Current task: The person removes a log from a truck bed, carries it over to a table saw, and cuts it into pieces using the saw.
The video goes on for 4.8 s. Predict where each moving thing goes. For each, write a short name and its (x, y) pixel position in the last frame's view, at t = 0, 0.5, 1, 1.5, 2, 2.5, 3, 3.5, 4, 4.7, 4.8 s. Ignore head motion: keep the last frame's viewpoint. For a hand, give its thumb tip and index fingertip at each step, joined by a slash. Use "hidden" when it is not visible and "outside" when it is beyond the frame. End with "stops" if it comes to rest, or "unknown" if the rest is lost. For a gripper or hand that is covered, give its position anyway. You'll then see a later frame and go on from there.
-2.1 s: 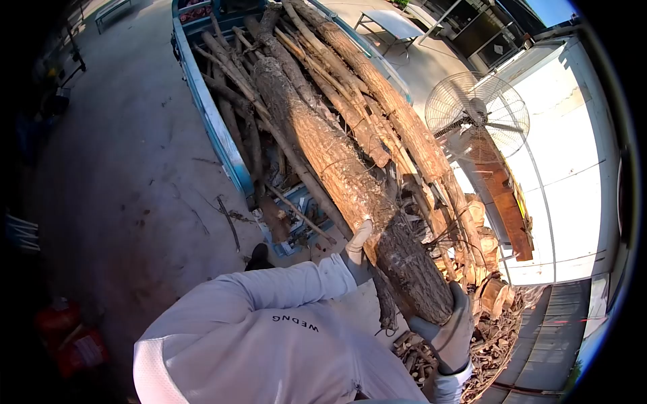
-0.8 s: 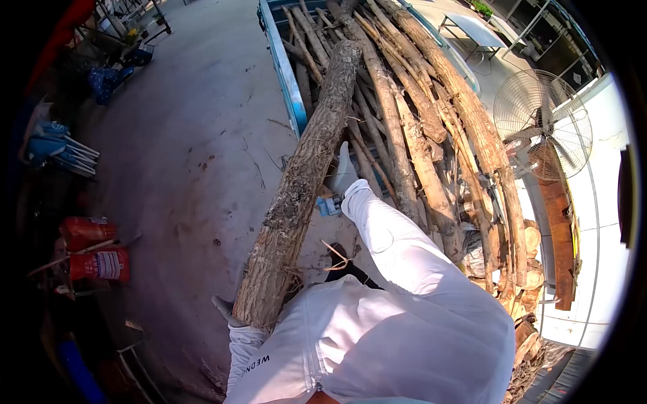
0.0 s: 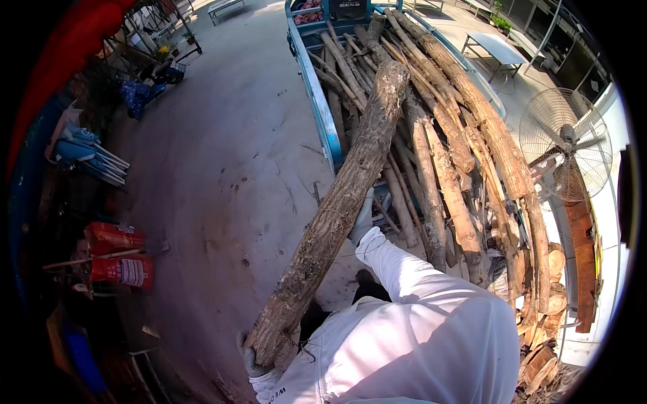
thick bark-covered log with a branch stub: (336, 210) (363, 272) outside outside outside outside outside outside stops
left hand: (248, 350)/(241, 331) (190, 298)/(198, 278) (278, 284)/(295, 280) (366, 381)/(362, 380) outside/(364, 403) outside (380, 400)/(372, 394) (366, 402)/(358, 398) (363, 401)/(355, 397) (368, 399)/(359, 396) (370, 399)/(361, 396)
right hand: (374, 189)/(347, 182) (401, 287)/(379, 253) outside outside outside outside outside outside outside outside outside

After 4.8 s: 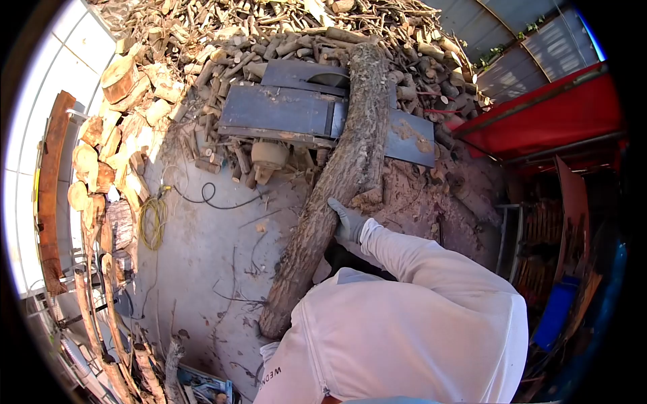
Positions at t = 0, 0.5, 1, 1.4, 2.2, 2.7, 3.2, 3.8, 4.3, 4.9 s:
thick bark-covered log with a branch stub: (336, 190) (329, 190) (325, 189) (321, 191) (316, 191) (313, 189) (353, 194) (362, 191) (377, 207) (381, 197)
left hand: (244, 316)/(257, 307) (247, 319)/(260, 309) (242, 320)/(257, 309) (239, 319)/(254, 309) (235, 320)/(250, 310) (231, 318)/(246, 308) (259, 307)/(275, 298) unknown
right hand: (330, 201)/(320, 203) (324, 200)/(313, 203) (318, 201)/(309, 203) (314, 202)/(306, 203) (307, 200)/(299, 203) (307, 201)/(299, 201) (348, 197)/(339, 199) (367, 199)/(351, 198) (395, 197)/(373, 197) (396, 191)/(377, 198)

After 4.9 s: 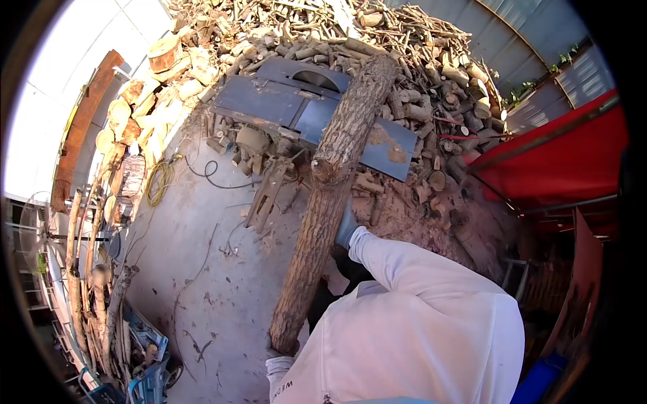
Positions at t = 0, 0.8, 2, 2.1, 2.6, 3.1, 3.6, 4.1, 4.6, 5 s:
thick bark-covered log with a branch stub: (327, 197) (332, 196) (334, 204) (336, 198) (334, 180) (333, 179) (331, 179) (329, 179) (327, 176) (331, 164)
right hand: (346, 195)/(322, 197) (352, 200)/(339, 205) (343, 190)/(331, 191) (344, 187)/(331, 190) (346, 182)/(332, 192) (345, 184)/(333, 191) (343, 182)/(330, 200) (343, 193)/(332, 196) (337, 180)/(327, 191) (334, 179)/(325, 189)

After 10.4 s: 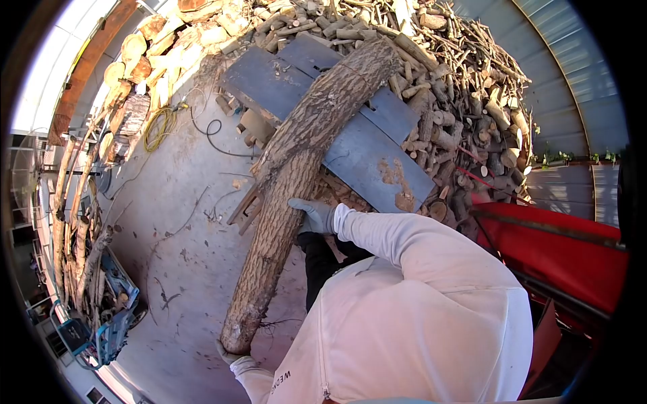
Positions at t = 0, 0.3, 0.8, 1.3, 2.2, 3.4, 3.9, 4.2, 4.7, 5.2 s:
thick bark-covered log with a branch stub: (289, 184) (288, 184) (287, 189) (285, 190) (291, 195) (303, 207) (301, 203) (298, 205) (294, 203) (291, 200)
left hand: (215, 341)/(226, 329) (214, 340)/(224, 328) (214, 340)/(218, 328) (211, 340)/(220, 329) (213, 348)/(223, 335) (223, 366)/(229, 353) (211, 367)/(221, 353) (202, 367)/(215, 353) (198, 370)/(208, 356) (184, 365)/(194, 351)
right hand: (290, 202)/(279, 204) (289, 201)/(276, 202) (289, 202)/(275, 205) (286, 201)/(274, 202) (290, 207)/(280, 207) (302, 218)/(289, 220) (310, 211)/(292, 219) (309, 207)/(288, 211) (302, 206)/(285, 209) (302, 201)/(283, 207)

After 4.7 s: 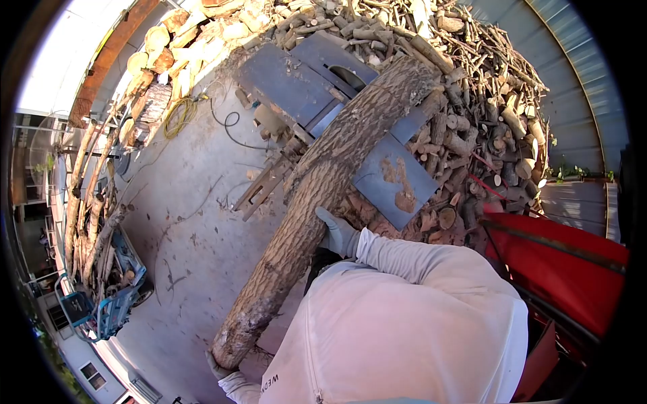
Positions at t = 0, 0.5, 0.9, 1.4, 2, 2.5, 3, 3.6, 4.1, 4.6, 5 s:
thick bark-covered log with a branch stub: (311, 204) (309, 202) (307, 198) (304, 196) (304, 195) (312, 196) (315, 195) (310, 189) (317, 201) (351, 212) (352, 227)
left hand: (205, 352)/(215, 340) (192, 347)/(203, 334) (183, 339)/(196, 328) (173, 335)/(190, 325) (161, 330)/(174, 316) (162, 326)/(172, 312) (166, 326)/(177, 313) (179, 332)/(182, 316) (196, 342)/(193, 331) unknown
right hand: (319, 208)/(302, 209) (320, 204)/(301, 207) (324, 203)/(300, 204) (317, 197)/(301, 196) (308, 188)/(294, 192) (307, 191)/(297, 195) (308, 196)/(298, 199) (337, 190)/(303, 186) (338, 200)/(314, 195) (388, 204)/(354, 193) (383, 232)/(350, 222)

